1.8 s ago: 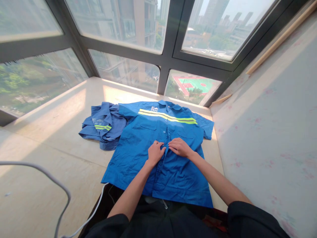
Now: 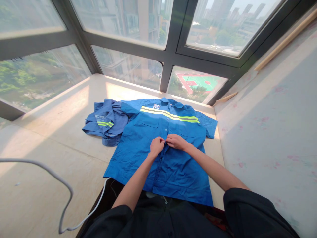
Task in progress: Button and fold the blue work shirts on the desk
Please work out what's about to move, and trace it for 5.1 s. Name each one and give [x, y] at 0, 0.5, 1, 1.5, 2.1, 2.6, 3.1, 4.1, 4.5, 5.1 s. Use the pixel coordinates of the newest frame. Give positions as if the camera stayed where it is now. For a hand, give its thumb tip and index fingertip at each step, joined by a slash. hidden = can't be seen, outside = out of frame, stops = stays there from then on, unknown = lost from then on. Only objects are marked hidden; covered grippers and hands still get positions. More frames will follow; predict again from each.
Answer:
left hand: [163, 142]/[165, 142] [164, 141]/[165, 141] [167, 145]/[165, 138] [164, 145]/[164, 139] [163, 144]/[164, 143] [162, 144]/[164, 144] [162, 144]/[163, 144] [166, 152]/[164, 142] [168, 154]/[165, 142] [168, 157]/[166, 145]
right hand: [167, 143]/[167, 143] [167, 141]/[164, 141] [168, 142]/[164, 141] [167, 141]/[164, 142] [168, 140]/[164, 143] [166, 139]/[167, 139] [166, 143]/[165, 144] [167, 137]/[166, 137] [175, 149]/[177, 140] [168, 141]/[168, 136]

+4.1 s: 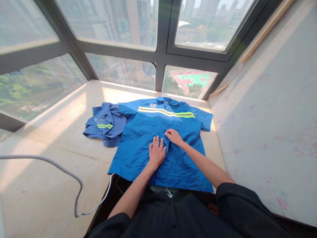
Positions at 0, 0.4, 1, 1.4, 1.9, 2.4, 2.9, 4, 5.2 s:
left hand: [165, 147]/[163, 139] [168, 150]/[164, 139] [168, 152]/[165, 141] [168, 153]/[164, 141] [170, 157]/[167, 146] [172, 156]/[167, 146] [172, 156]/[167, 145] [173, 155]/[167, 143] [134, 165]/[126, 157]
right hand: [166, 134]/[164, 134] [174, 144]/[175, 136] [167, 137]/[166, 132] [164, 135]/[165, 129] [164, 135]/[165, 129] [164, 135]/[165, 129] [165, 136]/[165, 130] [167, 140]/[165, 138] [172, 147]/[173, 138]

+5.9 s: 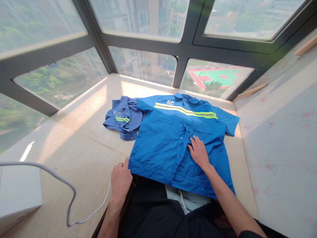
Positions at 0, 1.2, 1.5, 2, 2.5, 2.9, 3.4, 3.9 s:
left hand: [127, 168]/[127, 159] [182, 128]/[181, 126] [182, 127]/[183, 127] [184, 128]/[183, 127] [181, 128]/[182, 127] [179, 128]/[183, 125] [180, 129]/[180, 121] [180, 126]/[180, 120]
right hand: [188, 146]/[190, 138] [184, 127]/[177, 122] [187, 127]/[181, 126] [189, 127]/[185, 124] [186, 126]/[184, 127] [184, 127]/[181, 128] stops

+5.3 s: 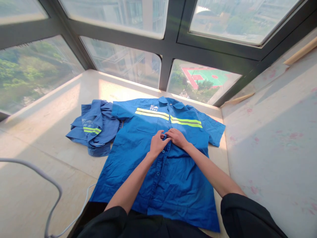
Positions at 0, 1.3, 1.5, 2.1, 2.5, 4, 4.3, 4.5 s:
left hand: [169, 138]/[164, 131] [163, 137]/[165, 134] [163, 137]/[165, 134] [163, 135]/[165, 133] [165, 133]/[164, 136] stops
right hand: [167, 135]/[164, 135] [168, 136]/[164, 133] [167, 139]/[166, 139] [166, 137]/[168, 140] [166, 138]/[167, 141] [166, 136]/[165, 137] stops

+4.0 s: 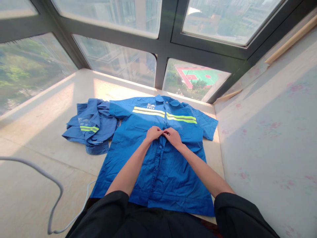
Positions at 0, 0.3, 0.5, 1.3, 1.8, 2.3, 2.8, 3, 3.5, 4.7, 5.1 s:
left hand: [162, 132]/[162, 134] [161, 130]/[161, 134] [161, 130]/[160, 134] [162, 140]/[162, 132] [161, 128]/[160, 129] [162, 121]/[163, 121] [163, 119]/[164, 120] [163, 119]/[164, 118] [163, 118]/[163, 118] [165, 121]/[165, 117] [164, 121]/[165, 119]
right hand: [163, 133]/[162, 133] [163, 133]/[162, 133] [163, 133]/[162, 133] [164, 133]/[163, 128] [168, 130]/[166, 127] [166, 120]/[162, 120] stops

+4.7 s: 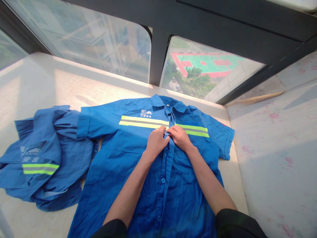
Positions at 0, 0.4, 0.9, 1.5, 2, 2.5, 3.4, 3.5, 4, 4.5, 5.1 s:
blue work shirt with reflective stripes: [163, 172] [163, 172] [163, 172] [164, 172] [163, 172] [163, 172] [163, 173] [162, 173] [163, 171] [163, 167] [163, 165]
left hand: [168, 137]/[167, 130] [166, 137]/[167, 132] [164, 136]/[167, 133] [165, 137]/[167, 130] [164, 135]/[167, 130] [163, 133]/[165, 132] [166, 134]/[167, 129] [166, 134]/[168, 128] [169, 136]/[167, 126] [164, 110]/[168, 105] [164, 115]/[166, 113]
right hand: [169, 133]/[165, 133] [169, 133]/[165, 134] [170, 132]/[166, 136] [169, 132]/[168, 134] [169, 132]/[166, 129] [168, 135]/[166, 134] [172, 130]/[167, 124] [171, 124]/[165, 117] [173, 114]/[168, 110] [174, 111]/[170, 111] [172, 114]/[169, 114]

